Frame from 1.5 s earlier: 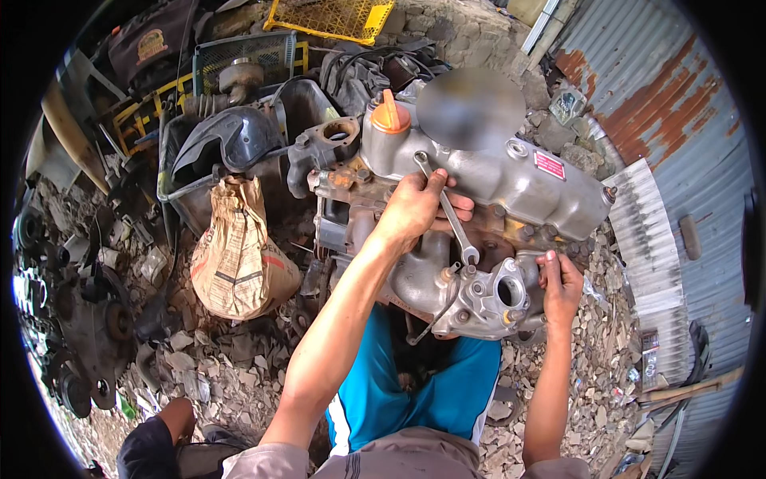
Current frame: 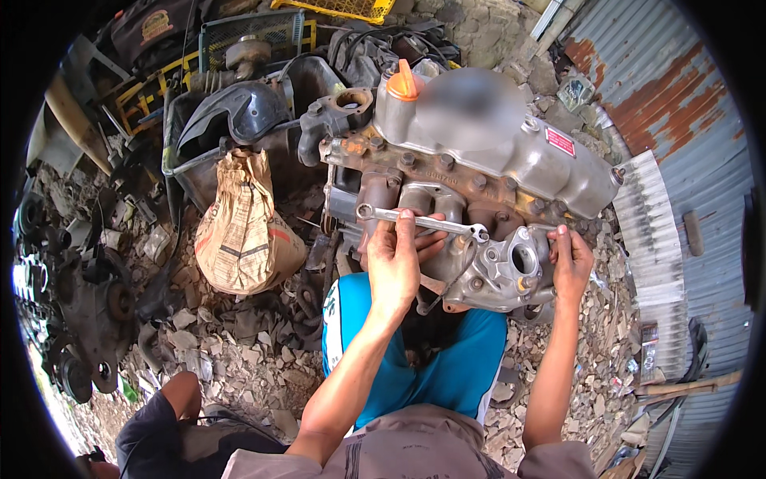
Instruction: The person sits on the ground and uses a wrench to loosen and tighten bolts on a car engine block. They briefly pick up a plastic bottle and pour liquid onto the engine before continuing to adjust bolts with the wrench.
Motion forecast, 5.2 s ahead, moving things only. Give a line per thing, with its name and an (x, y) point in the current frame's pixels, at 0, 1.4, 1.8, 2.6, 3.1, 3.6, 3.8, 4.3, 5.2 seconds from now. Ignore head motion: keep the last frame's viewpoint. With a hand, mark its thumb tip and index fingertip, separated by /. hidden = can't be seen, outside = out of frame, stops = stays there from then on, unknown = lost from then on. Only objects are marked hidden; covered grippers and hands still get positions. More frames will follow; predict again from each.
silver combination wrench: (423, 222) (454, 186) (450, 190) (427, 217) (443, 173) (468, 180) (462, 171) (474, 189) (462, 183)
left hand: (403, 207)/(421, 213) (453, 157)/(453, 171) (447, 164)/(448, 179) (420, 197)/(428, 206) (438, 146)/(442, 158) (469, 152)/(471, 169) (466, 145)/(466, 160) (478, 160)/(476, 179) (465, 155)/(463, 172)

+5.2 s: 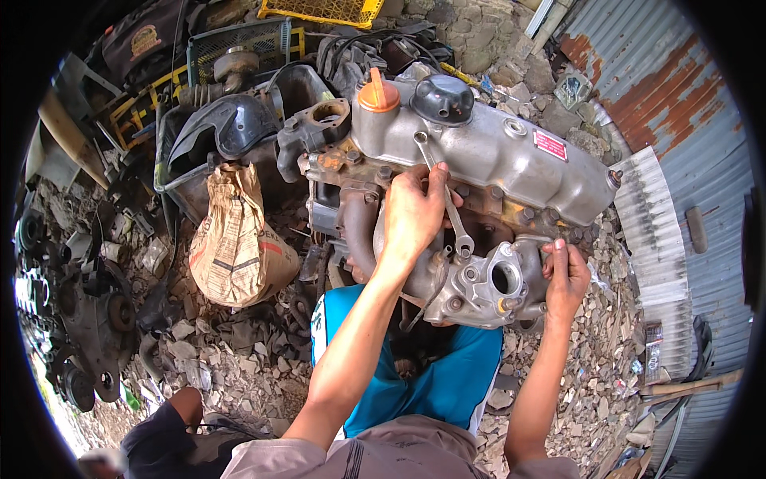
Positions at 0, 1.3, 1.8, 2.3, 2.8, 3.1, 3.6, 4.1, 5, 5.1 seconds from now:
silver combination wrench: (444, 194) (418, 189) (447, 196) (401, 237) (409, 207) (398, 241) (312, 243) (359, 209) (435, 190) (437, 191)
left hand: (446, 165)/(446, 182) (413, 168)/(420, 173) (448, 172)/(448, 183) (389, 221)/(396, 225) (397, 184)/(406, 192) (370, 226)/(380, 225) (286, 240)/(299, 232) (345, 203)/(355, 193) (432, 163)/(436, 172) (436, 163)/(439, 172)
right hand: (559, 240)/(545, 249) (559, 241)/(545, 248) (560, 241)/(545, 249) (560, 242)/(545, 249) (559, 240)/(544, 248) (557, 235)/(544, 243) (472, 250)/(497, 249) (476, 252)/(498, 246) (540, 229)/(528, 239) (537, 230)/(525, 240)

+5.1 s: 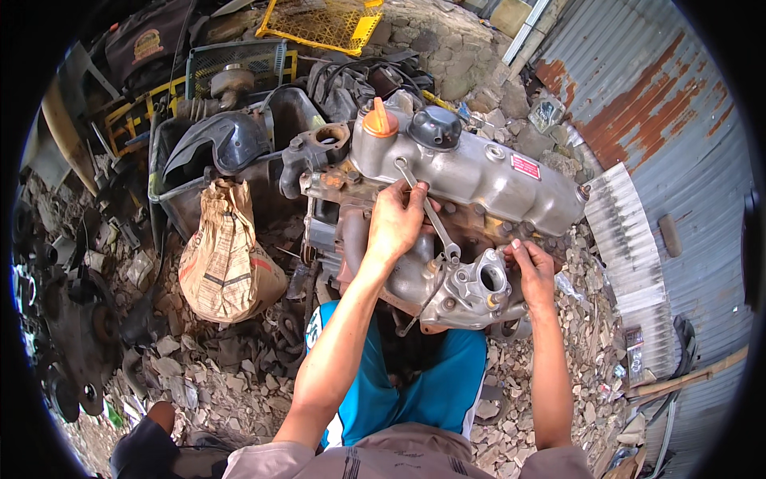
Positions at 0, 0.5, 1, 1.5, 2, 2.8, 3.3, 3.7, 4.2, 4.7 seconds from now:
silver combination wrench: (429, 208) (425, 213) (384, 235) (429, 207) (438, 208) (409, 215) (433, 207) (405, 240) (394, 221) (387, 214)
left hand: (428, 183)/(430, 192) (421, 189)/(422, 198) (367, 219)/(371, 219) (429, 180)/(426, 189) (440, 183)/(436, 190) (397, 194)/(398, 192) (432, 185)/(430, 186) (388, 222)/(386, 222) (407, 215)/(393, 221) (406, 219)/(392, 221)
right hand: (516, 241)/(505, 250) (512, 245)/(503, 253) (512, 246)/(504, 255) (512, 246)/(504, 255) (513, 245)/(504, 255) (511, 237)/(501, 243) (508, 240)/(499, 245) (510, 240)/(501, 246) (460, 243)/(444, 245) (452, 248)/(456, 250)

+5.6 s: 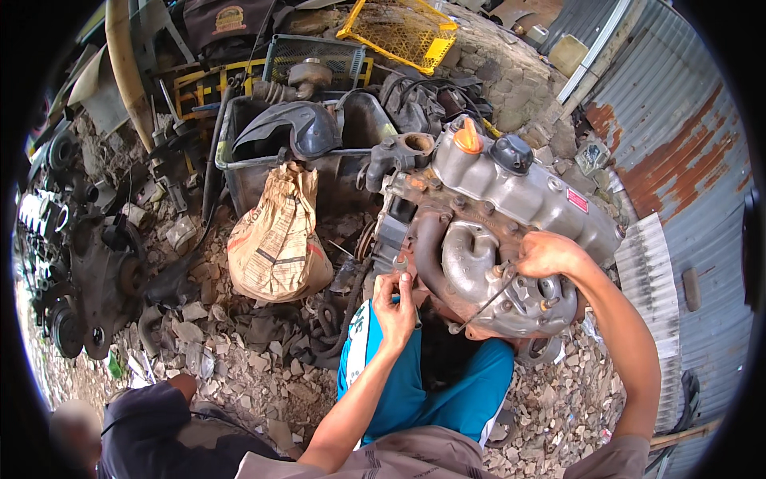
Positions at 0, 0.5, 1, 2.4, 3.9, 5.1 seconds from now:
silver combination wrench: (407, 291) (403, 306) (408, 310) (412, 311) (413, 309) (399, 293)
left hand: (407, 275)/(407, 281) (404, 287)/(403, 293) (412, 294)/(406, 297) (415, 296)/(412, 299) (417, 297)/(412, 299) (401, 281)/(400, 284)
right hand: (520, 270)/(532, 266) (521, 268)/(531, 260) (518, 259)/(530, 257) (522, 264)/(532, 260) (521, 267)/(536, 259) (539, 264)/(546, 257)

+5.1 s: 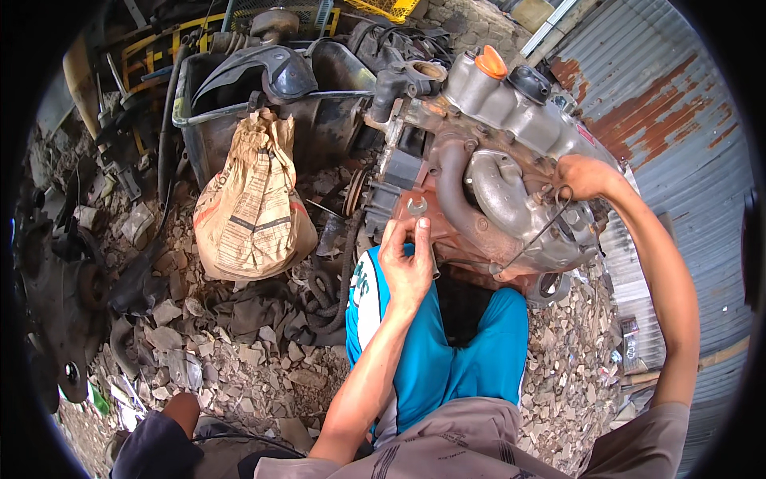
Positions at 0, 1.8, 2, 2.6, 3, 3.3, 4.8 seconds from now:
silver combination wrench: (425, 237) (411, 247) (411, 248) (395, 233) (442, 154) (417, 118) (424, 99)
left hand: (426, 223)/(423, 227) (413, 225)/(407, 229) (411, 228)/(407, 232) (404, 220)/(404, 231) (449, 154)/(436, 156) (448, 134)/(438, 127) (443, 132)/(415, 104)
right hand: (561, 195)/(564, 188) (563, 187)/(566, 180) (560, 189)/(561, 184) (574, 169)/(579, 166) (622, 263)/(618, 264) (568, 296)/(564, 296) (534, 274)/(533, 274)

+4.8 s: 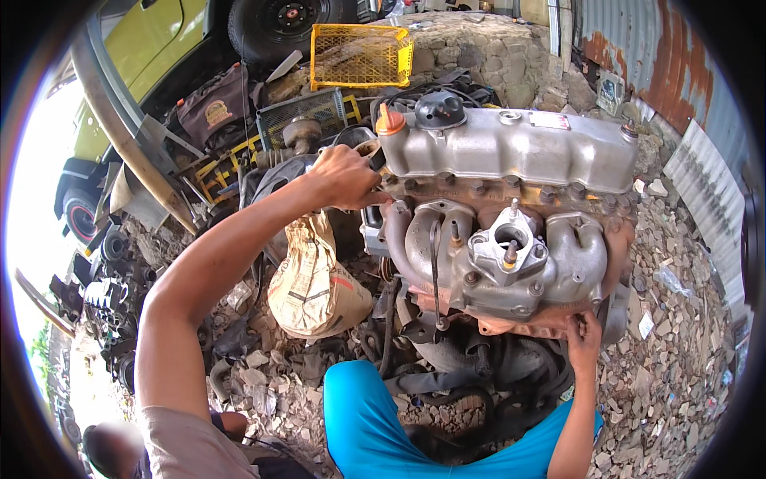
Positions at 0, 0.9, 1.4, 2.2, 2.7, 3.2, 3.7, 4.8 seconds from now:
silver combination wrench: (359, 182) (345, 186) (443, 273) (576, 401) (589, 342) (604, 325) stops
left hand: (387, 202)/(358, 188) (377, 195)/(343, 191) (496, 316)/(489, 353) (582, 408)/(567, 414) (598, 347)/(581, 355) (611, 317)/(603, 319) (607, 315)/(604, 319) (618, 333)/(611, 325)
right hand: (570, 315)/(572, 315) (568, 324)/(572, 320) (575, 346)/(576, 342) (673, 333)/(672, 332) (626, 351)/(628, 351) (615, 314)/(617, 313) (618, 308)/(620, 304) (613, 339)/(613, 318)

